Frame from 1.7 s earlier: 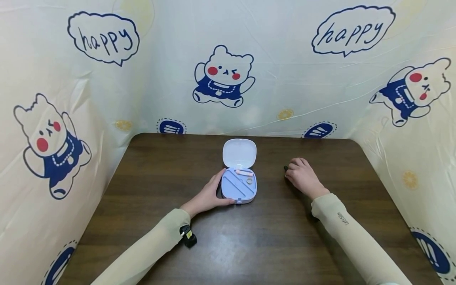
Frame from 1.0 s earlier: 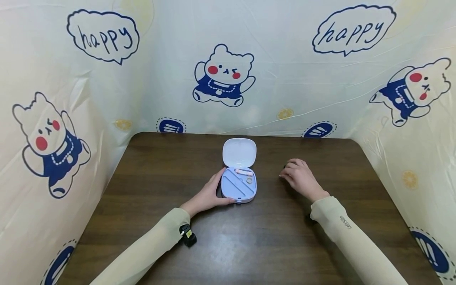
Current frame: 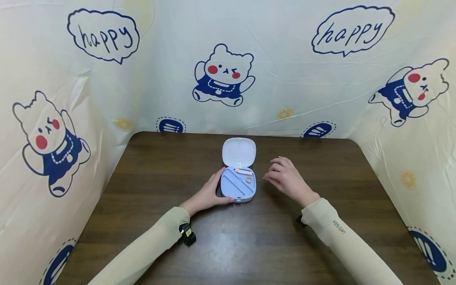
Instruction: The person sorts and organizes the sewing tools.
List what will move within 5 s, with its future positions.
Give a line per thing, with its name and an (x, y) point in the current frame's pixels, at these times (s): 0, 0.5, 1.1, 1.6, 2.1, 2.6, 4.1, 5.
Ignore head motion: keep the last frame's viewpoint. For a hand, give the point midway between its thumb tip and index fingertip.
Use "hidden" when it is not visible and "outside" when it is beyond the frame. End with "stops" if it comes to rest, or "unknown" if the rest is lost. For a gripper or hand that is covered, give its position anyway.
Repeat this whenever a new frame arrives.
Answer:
small translucent white button: (264, 178) hidden hidden hidden hidden hidden (233, 189) (233, 189)
right hand: (259, 180) (250, 181) (240, 187) (230, 191) (228, 190) (227, 190) (254, 184) (286, 183)

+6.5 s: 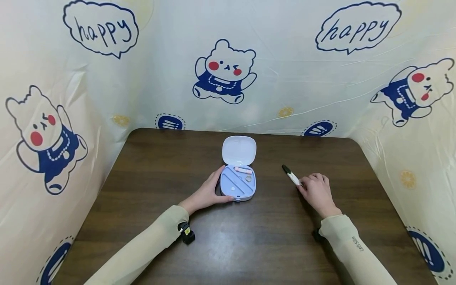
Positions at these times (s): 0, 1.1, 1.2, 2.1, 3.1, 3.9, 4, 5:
white thread snips with black cap: (293, 177) (285, 176) (284, 176) (274, 176) (258, 176) (244, 178) (242, 178) (239, 179)
right hand: (294, 186) (286, 185) (285, 185) (275, 185) (260, 185) (246, 187) (244, 188) (240, 188)

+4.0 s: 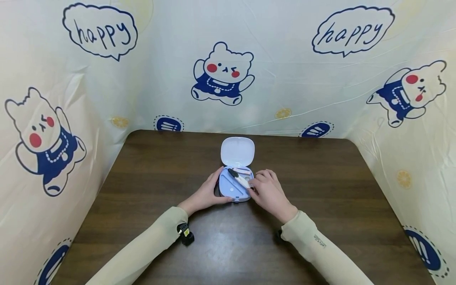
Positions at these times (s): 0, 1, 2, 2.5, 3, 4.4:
right hand: (243, 188) (239, 188) (240, 190) (242, 183) (251, 157) (245, 148)

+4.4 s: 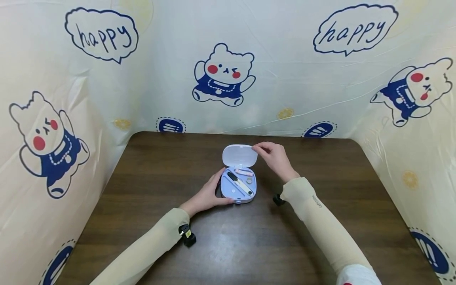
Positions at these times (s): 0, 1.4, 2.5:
right hand: (246, 148) (245, 187) (241, 191)

